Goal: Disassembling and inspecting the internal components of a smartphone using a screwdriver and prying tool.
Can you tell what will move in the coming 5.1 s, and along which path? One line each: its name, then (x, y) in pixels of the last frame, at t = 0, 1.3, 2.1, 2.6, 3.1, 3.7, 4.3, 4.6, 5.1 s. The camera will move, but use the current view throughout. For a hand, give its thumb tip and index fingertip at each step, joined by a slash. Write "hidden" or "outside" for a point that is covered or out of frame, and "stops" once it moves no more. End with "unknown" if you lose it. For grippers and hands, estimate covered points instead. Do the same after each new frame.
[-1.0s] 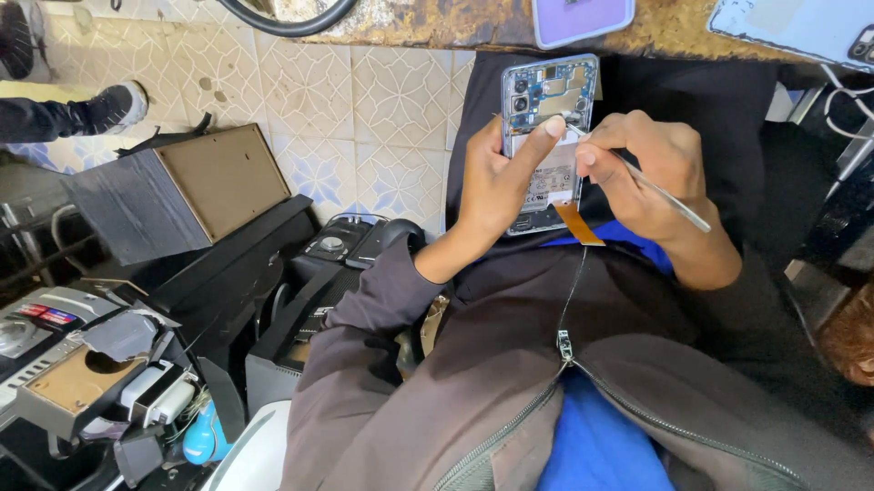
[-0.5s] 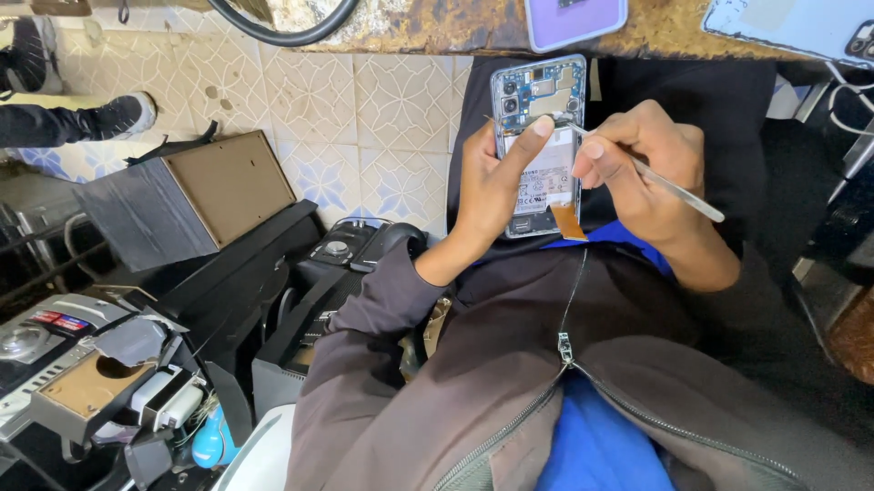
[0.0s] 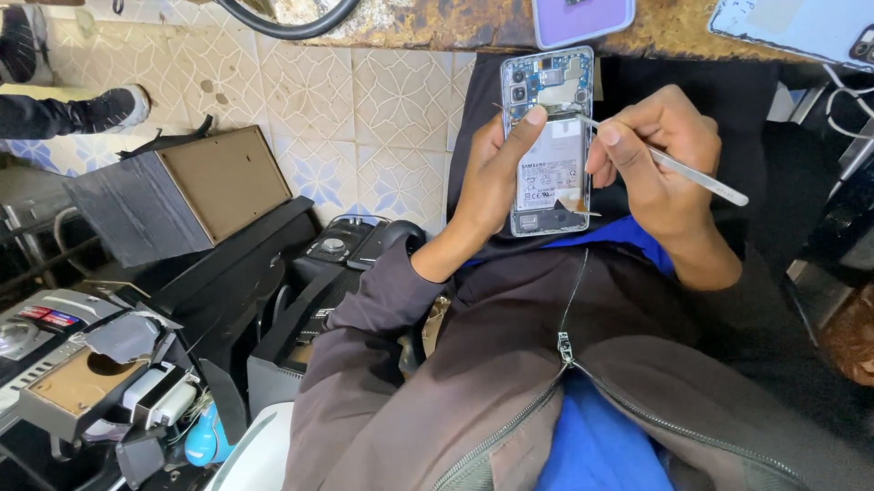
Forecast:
opened smartphone with exposed battery and orange flex cable: (549, 142) (554, 170) (556, 152) (554, 146) (564, 171) (506, 108) (474, 79) (457, 69) (443, 71)
metal tweezers: (662, 158) (681, 127) (686, 118) (690, 130) (708, 138) hidden hidden hidden outside
left hand: (537, 113)/(553, 131) (560, 118)/(556, 146) (553, 109)/(556, 135) (548, 111)/(550, 129) (589, 146)/(582, 134) (494, 69)/(550, 86) (452, 44)/(487, 43) (440, 31)/(462, 32) (425, 29)/(429, 80)
right hand: (607, 126)/(607, 135) (634, 119)/(626, 148) (644, 106)/(631, 130) (638, 116)/(618, 137) (684, 121)/(629, 137) outside outside (565, 3)/outside (481, 33)/outside

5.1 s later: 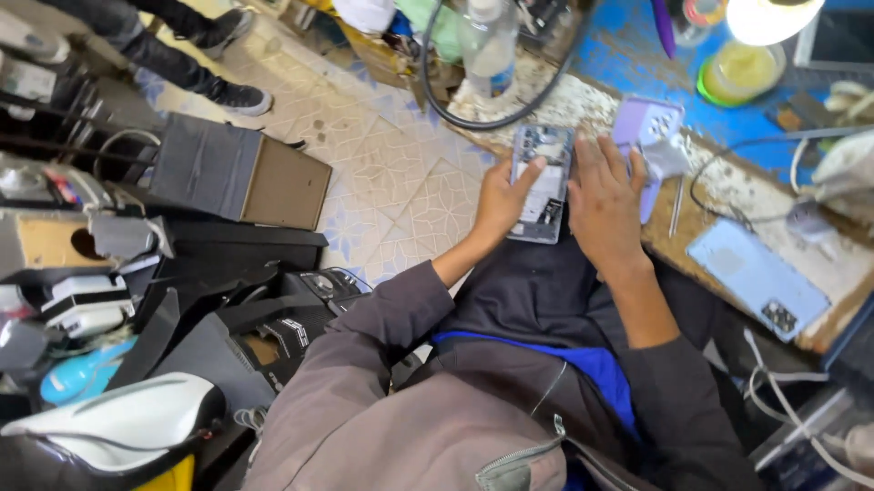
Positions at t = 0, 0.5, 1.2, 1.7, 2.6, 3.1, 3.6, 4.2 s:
opened smartphone with exposed battery and orange flex cable: (541, 184) (558, 184) (574, 203) (581, 196) (589, 194) (594, 199) (596, 197) (596, 191)
left hand: (546, 158)/(529, 185) (562, 161)/(545, 170) (570, 176)/(579, 168) (568, 173)/(554, 191) (581, 169)/(574, 194) (580, 174)/(578, 197) (582, 174)/(579, 197) (589, 174)/(583, 173)
right hand: (572, 178)/(576, 144) (615, 184)/(616, 159) (592, 182)/(624, 154) (602, 184)/(635, 162) (603, 184)/(614, 150) (611, 178)/(612, 167) (614, 175)/(611, 167) (598, 225)/(622, 187)

